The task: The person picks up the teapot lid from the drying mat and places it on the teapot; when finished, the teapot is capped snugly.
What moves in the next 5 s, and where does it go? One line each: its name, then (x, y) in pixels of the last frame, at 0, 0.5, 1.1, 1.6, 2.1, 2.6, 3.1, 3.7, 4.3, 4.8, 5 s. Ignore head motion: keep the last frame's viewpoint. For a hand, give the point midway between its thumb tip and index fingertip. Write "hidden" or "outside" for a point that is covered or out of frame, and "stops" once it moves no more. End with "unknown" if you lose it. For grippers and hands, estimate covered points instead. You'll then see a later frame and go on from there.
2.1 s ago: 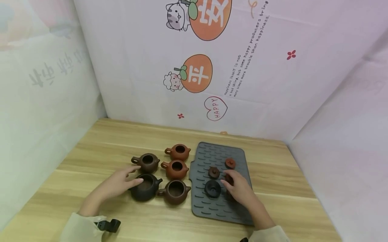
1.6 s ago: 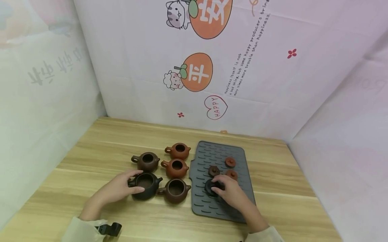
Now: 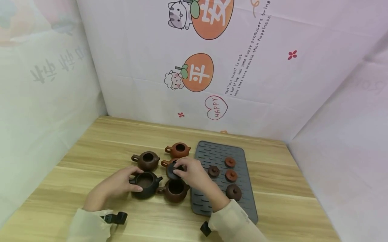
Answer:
black teapot lid: (175, 170) (151, 173) (143, 180) stops
large brown teapot lid: (233, 192) (233, 192) (233, 192) (233, 192) (233, 192) (233, 192) (233, 192) (232, 192) (230, 190) (205, 182) (195, 181)
left hand: (147, 181) (147, 180) (147, 181) (148, 179) (167, 179) (178, 187) stops
right hand: (177, 170) (154, 173) (146, 179) (150, 176) (186, 169) (218, 174) (236, 182) (237, 191) (234, 187) (208, 181) (198, 180)

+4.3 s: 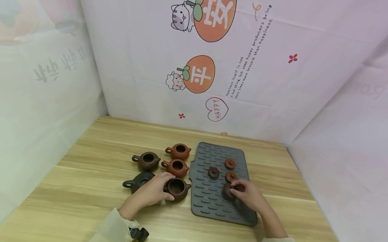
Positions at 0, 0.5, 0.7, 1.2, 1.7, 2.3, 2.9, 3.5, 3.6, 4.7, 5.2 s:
large brown teapot lid: (230, 192) (206, 183) (196, 182) (177, 185) stops
small dark brown teapot lid: (213, 173) (213, 173) (213, 173) (213, 173) (213, 173) (213, 173) (214, 173) (210, 169) (207, 166) (153, 154) (149, 157)
left hand: (179, 187) (179, 186) (178, 186) (179, 186) (178, 187) (160, 160) (150, 157) stops
right hand: (234, 188) (209, 182) (198, 181) (180, 184) (179, 187) (210, 169) (216, 171) (213, 168) (209, 166) (155, 153) (151, 155)

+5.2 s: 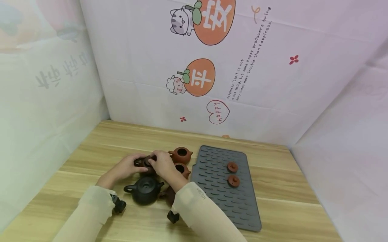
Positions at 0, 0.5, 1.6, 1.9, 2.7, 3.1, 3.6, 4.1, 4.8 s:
red clay teapot lid: (233, 181) (233, 181) (233, 181) (233, 181) (233, 180) (232, 181) (227, 177) (202, 169) (178, 167)
left hand: (152, 163) (152, 162) (173, 165) (178, 168) (180, 171) stops
right hand: (152, 159) (151, 161) (207, 163) (223, 172) (238, 180) (237, 180) (231, 176) (205, 168) (181, 167)

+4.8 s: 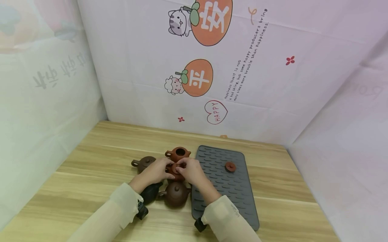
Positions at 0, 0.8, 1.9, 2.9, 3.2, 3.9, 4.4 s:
red clay teapot lid: (230, 167) (230, 167) (231, 166) (230, 167) (227, 165) (200, 152) (183, 151)
left hand: (179, 171) (179, 171) (182, 153) stops
right hand: (180, 167) (181, 167) (231, 165) (235, 166) (232, 164) (203, 150) (186, 150)

